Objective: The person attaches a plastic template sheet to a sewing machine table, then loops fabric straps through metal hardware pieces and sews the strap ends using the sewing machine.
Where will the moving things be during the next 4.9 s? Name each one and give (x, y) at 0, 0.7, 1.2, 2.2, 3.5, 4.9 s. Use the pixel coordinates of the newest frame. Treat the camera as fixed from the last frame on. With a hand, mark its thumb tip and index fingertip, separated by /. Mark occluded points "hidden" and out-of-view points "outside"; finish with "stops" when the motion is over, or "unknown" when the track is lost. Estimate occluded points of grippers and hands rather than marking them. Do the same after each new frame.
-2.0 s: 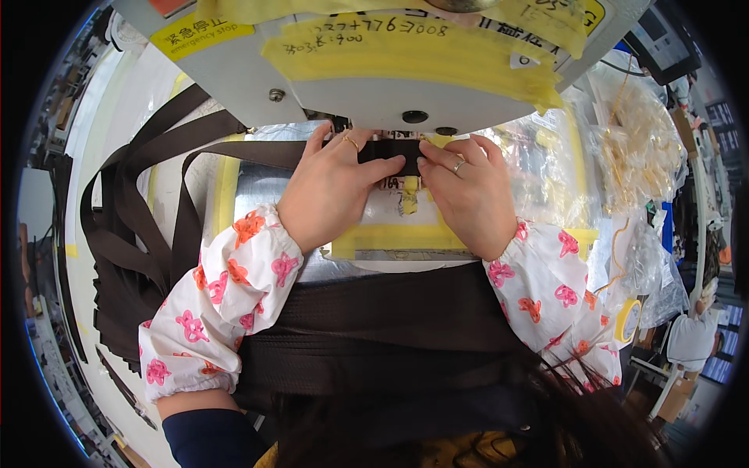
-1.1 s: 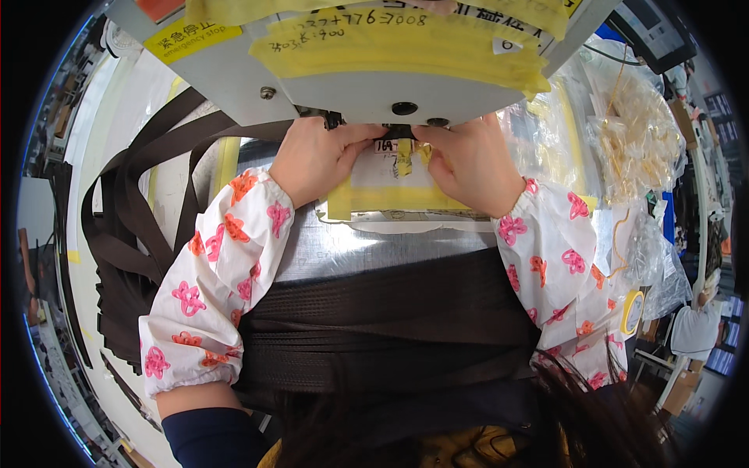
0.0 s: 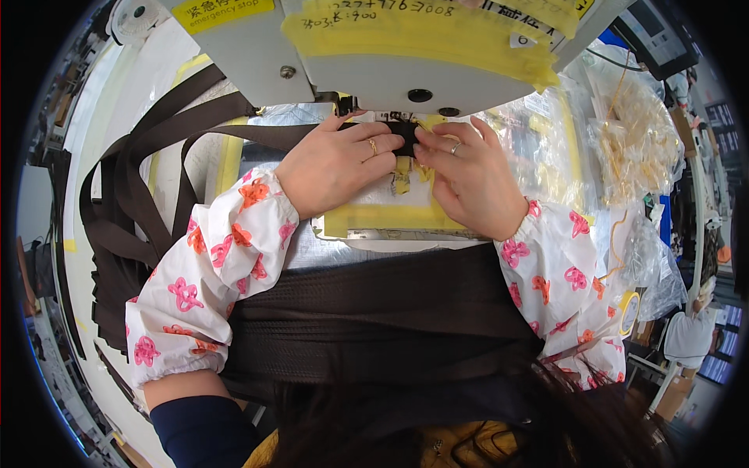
dark brown webbing strap: (234, 130) (234, 113) (208, 115) (169, 146) (190, 131) (190, 131)
gold metal clasp in plastic wrap: hidden hidden (429, 113) (281, 136) (285, 110) (285, 110)
left hand: (372, 172)/(376, 164) (368, 137)/(380, 129) (231, 111)/(225, 119) (230, 138)/(235, 108) (403, 229)/(388, 223) (432, 207)/(431, 169)
right hand: (443, 174)/(424, 154) (444, 141)/(421, 126) (438, 138)/(422, 120) (425, 241)/(430, 231) (621, 155)/(630, 139) (447, 182)/(454, 168)

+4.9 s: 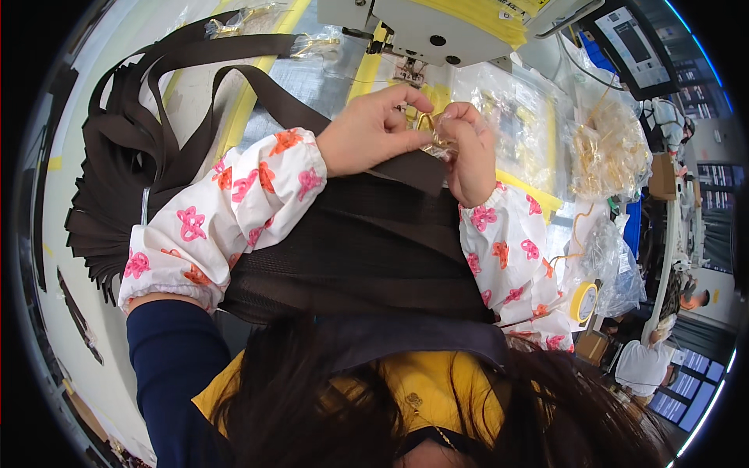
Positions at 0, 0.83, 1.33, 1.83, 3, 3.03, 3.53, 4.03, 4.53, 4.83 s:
dark brown webbing strap: (269, 94) (275, 103) (278, 89) (273, 99) (283, 101) (282, 101) (304, 74) (309, 66) (307, 69) (303, 69)
gold metal clasp in plastic wrap: (433, 132) (420, 151) (457, 117) (426, 163) (417, 158) (416, 158) (461, 134) (454, 107) (446, 104) (438, 103)
left hand: (422, 141)/(426, 114) (411, 138)/(400, 137) (427, 123)/(426, 111) (404, 111)/(393, 115) (412, 125)/(401, 132) (411, 125)/(400, 130) (407, 112)/(406, 99) (396, 106)/(404, 99) (400, 111)/(411, 101) (400, 115)/(411, 103)
right hand: (438, 125)/(444, 117) (423, 129)/(439, 133) (457, 115)/(457, 115) (420, 122)/(406, 134) (425, 127)/(423, 137) (425, 127)/(423, 138) (447, 96)/(429, 107) (429, 109)/(454, 85) (429, 112)/(439, 89) (420, 114)/(428, 92)

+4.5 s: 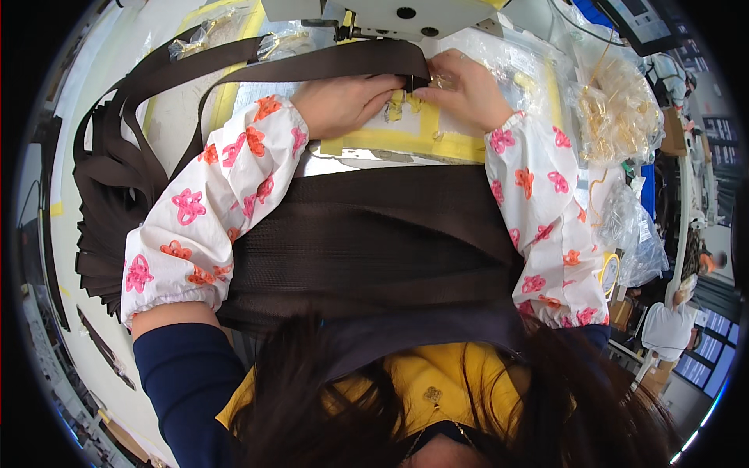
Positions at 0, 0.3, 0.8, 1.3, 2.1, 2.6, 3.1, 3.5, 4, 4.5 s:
dark brown webbing strap: (281, 70) (276, 72) (263, 59) (262, 60) (246, 63) (243, 59) (250, 46) (253, 46) (248, 59) (246, 57)
left hand: (388, 96)/(398, 84) (388, 101)/(398, 85) (384, 114)/(404, 96) (363, 94)/(390, 82) (367, 89)/(383, 86) (357, 83)/(374, 81) (355, 63)/(372, 61) (359, 68)/(375, 58) (359, 96)/(370, 89) (355, 90)/(369, 82)
right hand: (419, 92)/(426, 66) (409, 96)/(414, 71) (418, 94)/(409, 77) (421, 97)/(412, 83) (417, 97)/(413, 88) (421, 95)/(413, 85) (432, 79)/(410, 63) (437, 83)/(412, 62) (429, 106)/(406, 89) (429, 95)/(405, 81)

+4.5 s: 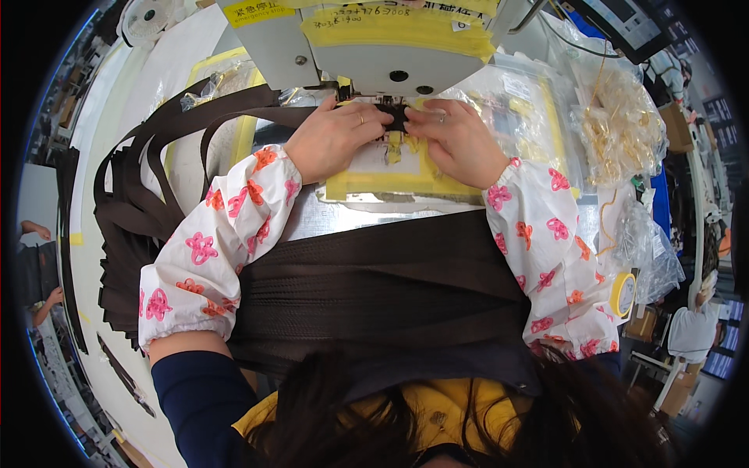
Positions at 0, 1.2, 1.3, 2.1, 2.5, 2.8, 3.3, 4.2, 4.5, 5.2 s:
dark brown webbing strap: (255, 112) (227, 119) (221, 114) (202, 114) stops
dark brown webbing strap: hidden hidden hidden (364, 231) (241, 168) (248, 164) (246, 170) (247, 168) (255, 169) (255, 175)
gold metal clasp in plastic wrap: hidden hidden hidden hidden hidden hidden hidden (413, 152) (403, 159) (398, 167)
left hand: (363, 139)/(377, 130) (183, 129)/(181, 122) (178, 123)/(174, 115) (330, 226)/(322, 226) (365, 220)/(377, 167) (389, 196)/(379, 195) (394, 193)/(379, 194) (409, 179)/(406, 153) (409, 174)/(406, 141) (417, 183)/(417, 163)
right hand: (435, 139)/(411, 127) (316, 169)/(319, 164) (302, 160)/(305, 155) (412, 235)/(428, 212) (350, 199)/(349, 204) (544, 145)/(546, 139) (580, 125)/(583, 117) (424, 136)/(434, 144) (417, 144)/(421, 142) (417, 152)/(420, 140)

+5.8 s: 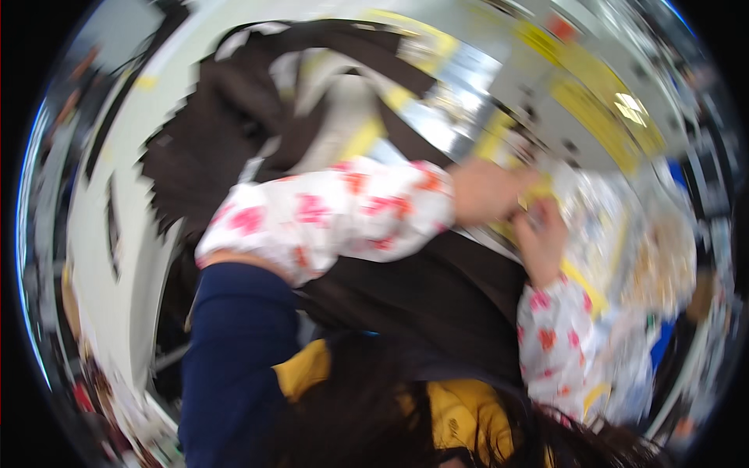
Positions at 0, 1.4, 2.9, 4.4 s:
dark brown webbing strap: (404, 137) (401, 138) (411, 133) (433, 120)
gold metal clasp in plastic wrap: (523, 211) (495, 237) (518, 242) (548, 196)
left hand: (513, 205)/(530, 181) (506, 194)/(499, 189) (522, 196)/(506, 203) (505, 187)/(516, 178)
right hand: (516, 213)/(528, 206) (510, 200)/(491, 206) (533, 203)/(527, 217) (531, 196)/(545, 175)

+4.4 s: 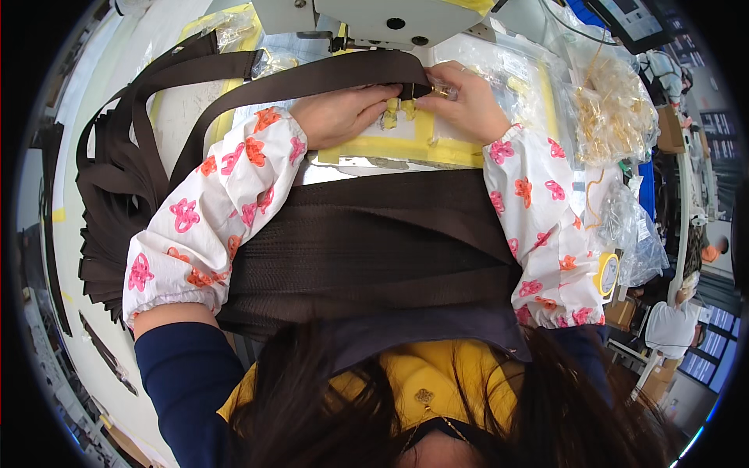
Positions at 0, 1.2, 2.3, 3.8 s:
dark brown webbing strap: (275, 87) (257, 65) (248, 66) (254, 55)
left hand: (382, 106)/(393, 90) (359, 104)/(380, 86) (356, 91)/(375, 75) (358, 100)/(366, 94)
right hand: (418, 100)/(425, 71) (411, 104)/(402, 88) (414, 100)/(405, 85) (424, 111)/(402, 91)

